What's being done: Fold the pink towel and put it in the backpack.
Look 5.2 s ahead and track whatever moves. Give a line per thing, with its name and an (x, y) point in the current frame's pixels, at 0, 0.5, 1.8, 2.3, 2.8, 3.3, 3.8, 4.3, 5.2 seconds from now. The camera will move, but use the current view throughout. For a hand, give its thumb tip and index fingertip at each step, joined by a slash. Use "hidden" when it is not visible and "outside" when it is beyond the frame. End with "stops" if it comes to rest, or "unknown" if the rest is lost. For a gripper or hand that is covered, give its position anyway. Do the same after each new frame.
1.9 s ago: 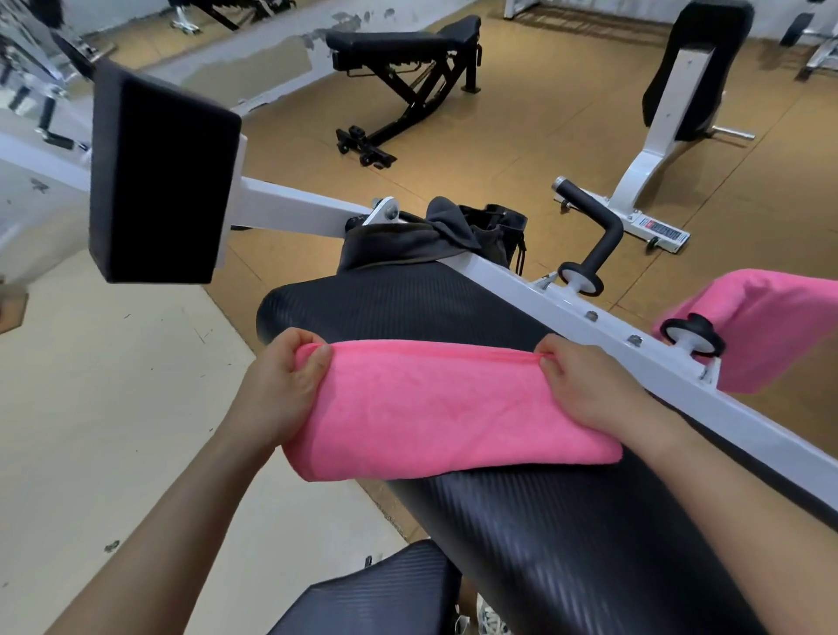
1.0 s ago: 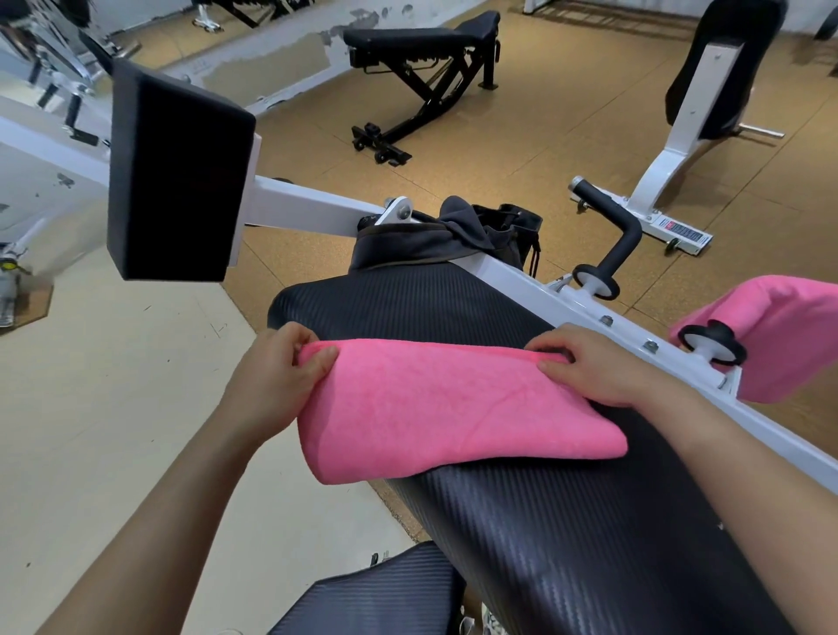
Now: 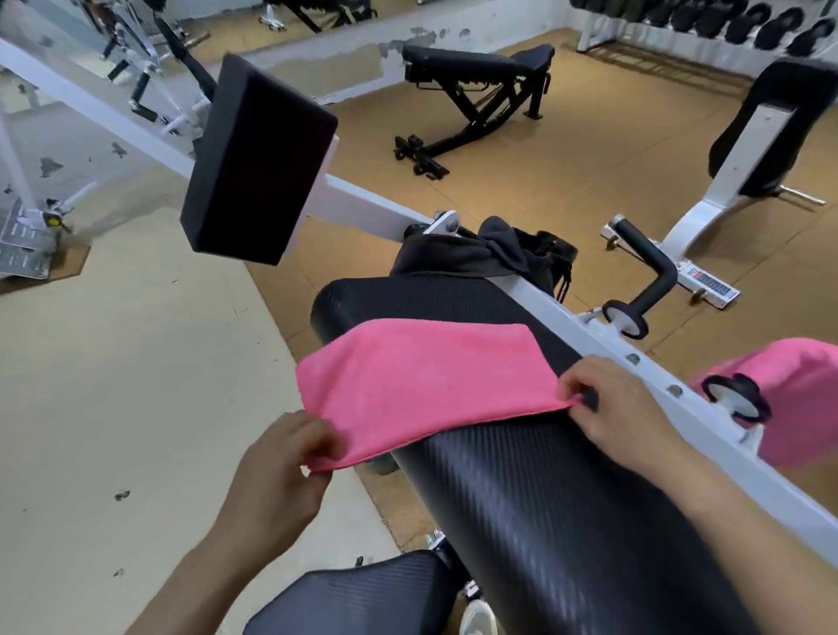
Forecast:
pink towel: (426, 382) (439, 399) (404, 399) (385, 391) (414, 372) (447, 358) (485, 441) (474, 411) (464, 417)
left hand: (318, 470)/(336, 454) (323, 432)/(325, 405) (333, 385)/(357, 392) (309, 369)/(317, 361) (372, 322)/(357, 297) (424, 295)/(407, 248) (469, 518)/(440, 505) (445, 413)/(445, 409) (415, 345)/(408, 340)
right hand: (577, 407)/(564, 401) (560, 358)/(559, 362) (402, 343)/(411, 309) (424, 348)/(438, 292) (414, 328)/(415, 310) (463, 351)/(448, 330) (500, 435)/(475, 441) (458, 343)/(467, 354) (446, 359)/(454, 360)

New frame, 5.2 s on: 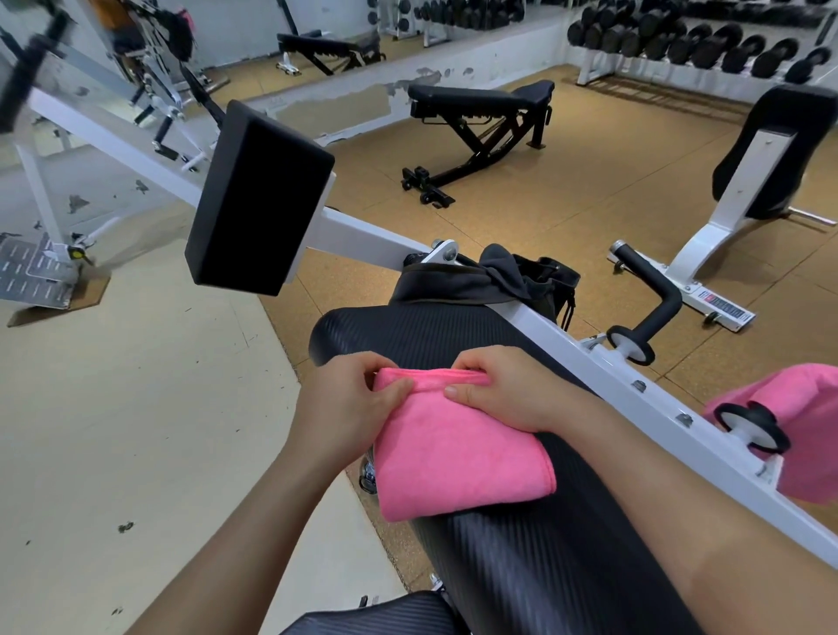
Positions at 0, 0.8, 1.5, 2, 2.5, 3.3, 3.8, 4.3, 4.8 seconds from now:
pink towel: (458, 448) (456, 444) (437, 443) (459, 469) (437, 445) (440, 421) (368, 472) outside outside
left hand: (409, 373)/(402, 368) (413, 369)/(419, 356) (380, 505)/(402, 493) (412, 504)/(435, 454) (415, 473)/(426, 468) (400, 397)/(377, 371) (315, 461)/(343, 428) outside outside
right hand: (441, 387)/(449, 388) (452, 415)/(440, 391) (490, 515)/(474, 468) (439, 425)/(414, 404) (434, 531)/(418, 441) (465, 403)/(484, 360) (388, 470)/(400, 439) outside outside

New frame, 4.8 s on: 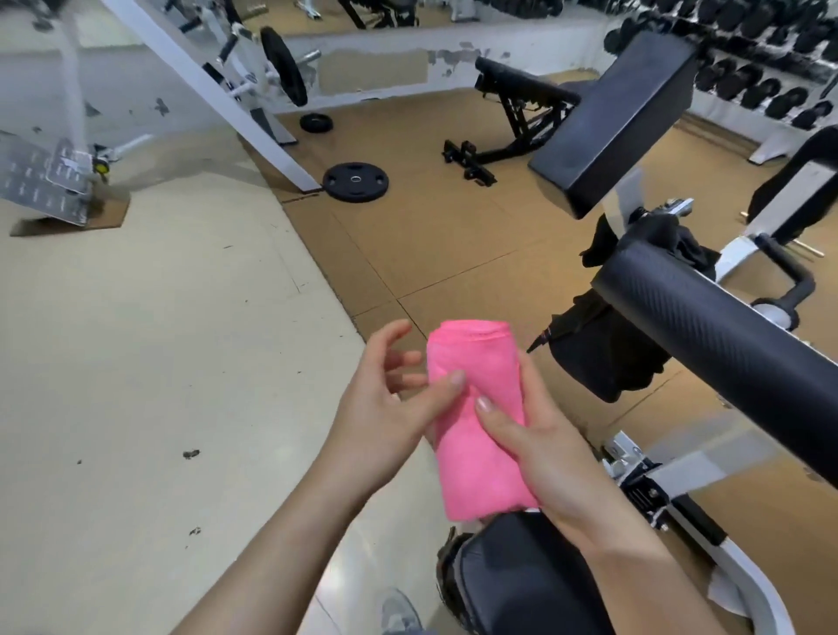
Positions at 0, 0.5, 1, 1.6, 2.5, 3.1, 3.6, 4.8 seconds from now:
pink towel: (475, 416) (407, 193) (459, 99) (586, 69) (708, 204) (723, 203) (726, 215) hidden
black backpack: (615, 334) (615, 334) (615, 334) (615, 334) (595, 313) (631, 260) (660, 254) (641, 251)
left hand: (469, 374)/(430, 327) (382, 156)/(387, 150) (438, 87)/(457, 72) (568, 67)/(569, 98) (684, 250)/(689, 267) (721, 215)/(760, 237) (741, 205)/(763, 214) (695, 224)/(690, 238)
right hand: (467, 395)/(481, 335) (417, 195)/(415, 194) (477, 102)/(469, 94) (566, 63)/(589, 71) (702, 205)/(724, 210) (734, 199)/(722, 211) (716, 213)/(721, 219) (704, 235)/(719, 245)

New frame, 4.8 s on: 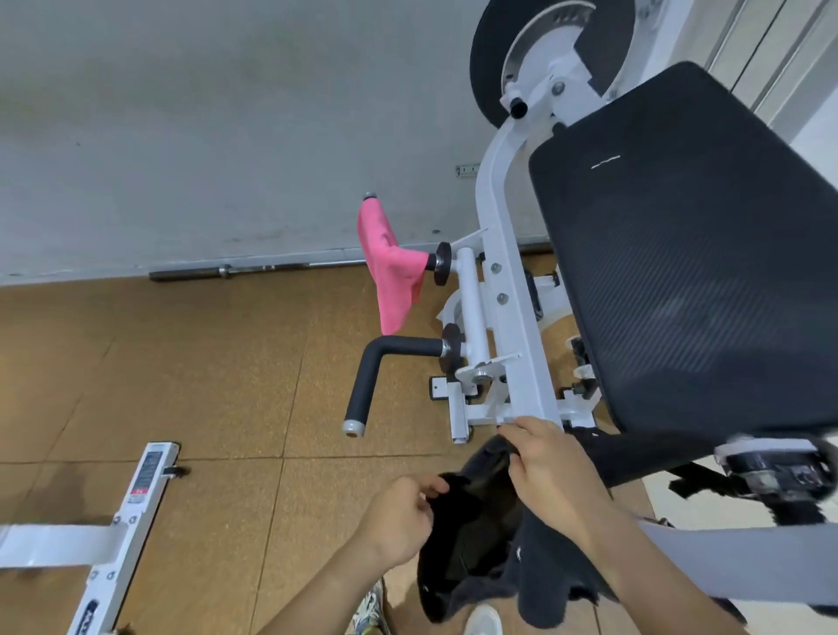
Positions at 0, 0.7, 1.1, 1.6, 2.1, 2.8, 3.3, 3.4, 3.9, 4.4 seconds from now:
pink towel: (392, 266) (392, 266) (387, 260) (389, 271) (335, 171) (360, 169) (420, 216) (434, 228) (526, 291) (521, 285)
black backpack: (504, 537) (460, 417) stops
left hand: (421, 504)/(448, 487) (294, 274)/(308, 274) (331, 219)/(345, 219) (364, 208)/(349, 208) (311, 66)/(307, 87) (329, 60)/(330, 56) (426, 124)/(430, 134) (458, 154)/(458, 154) (519, 158)/(508, 163) (524, 138)/(522, 146)
right hand: (510, 449)/(494, 422) (353, 265)/(369, 246) (362, 242)/(372, 221) (375, 222)/(372, 214) (320, 98)/(312, 97) (299, 86)/(309, 96) (422, 147)/(413, 164) (441, 178)/(441, 199) (624, 277)/(627, 282) (595, 294)/(599, 299)

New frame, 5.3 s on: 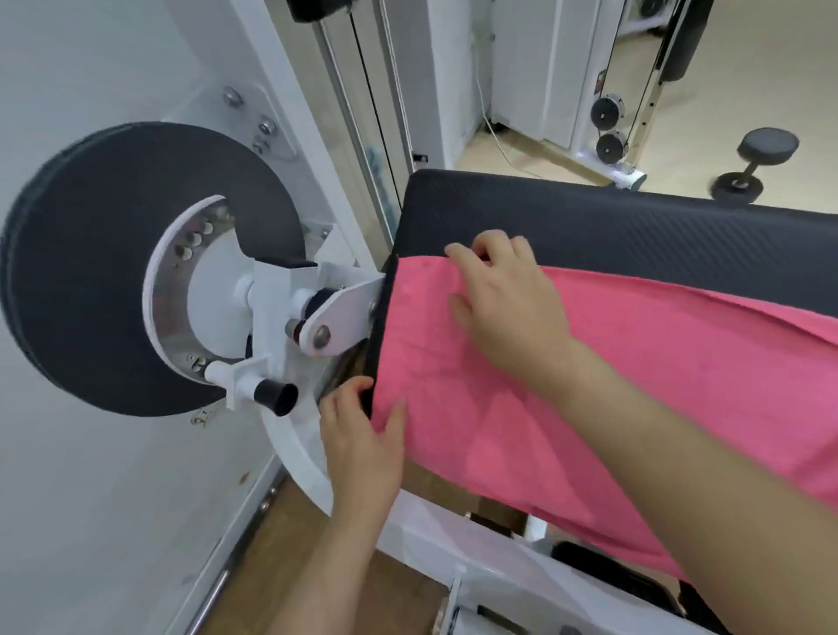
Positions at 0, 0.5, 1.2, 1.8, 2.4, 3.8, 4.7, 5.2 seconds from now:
pink towel: (576, 399) (533, 375) (552, 363) (579, 362) (654, 370) (740, 383) (729, 393) (729, 385)
left hand: (404, 397)/(380, 377) (382, 347)/(382, 354) (368, 408)/(374, 390) (810, 395)/(811, 384) outside outside outside outside
right hand: (468, 288)/(460, 259) (482, 166)/(481, 158) (515, 246)/(496, 196) outside outside outside outside outside

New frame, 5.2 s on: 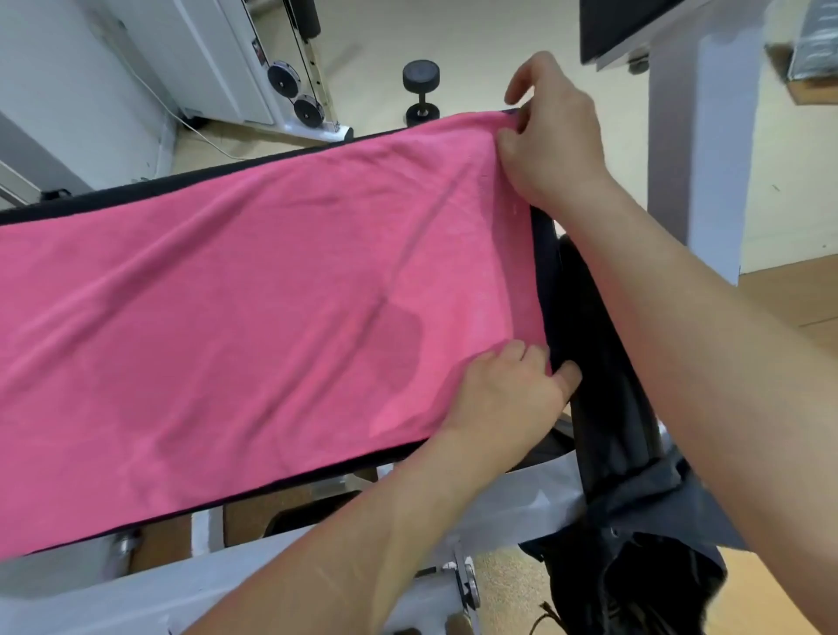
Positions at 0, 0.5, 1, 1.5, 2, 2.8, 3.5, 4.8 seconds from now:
pink towel: (275, 327) (222, 338) (122, 378) (46, 409) (75, 399) (51, 448) (284, 403) (279, 357)
left hand: (538, 419)/(554, 383) (520, 388)/(524, 352) (102, 491)/(94, 491) outside outside outside (89, 310)/(82, 296) (291, 240)/(317, 217)
right hand: (525, 133)/(511, 101) (486, 131)/(441, 109) (48, 193)/(39, 186) outside outside (102, 327)/(110, 323) (384, 232)/(385, 242) (365, 190)/(357, 182)

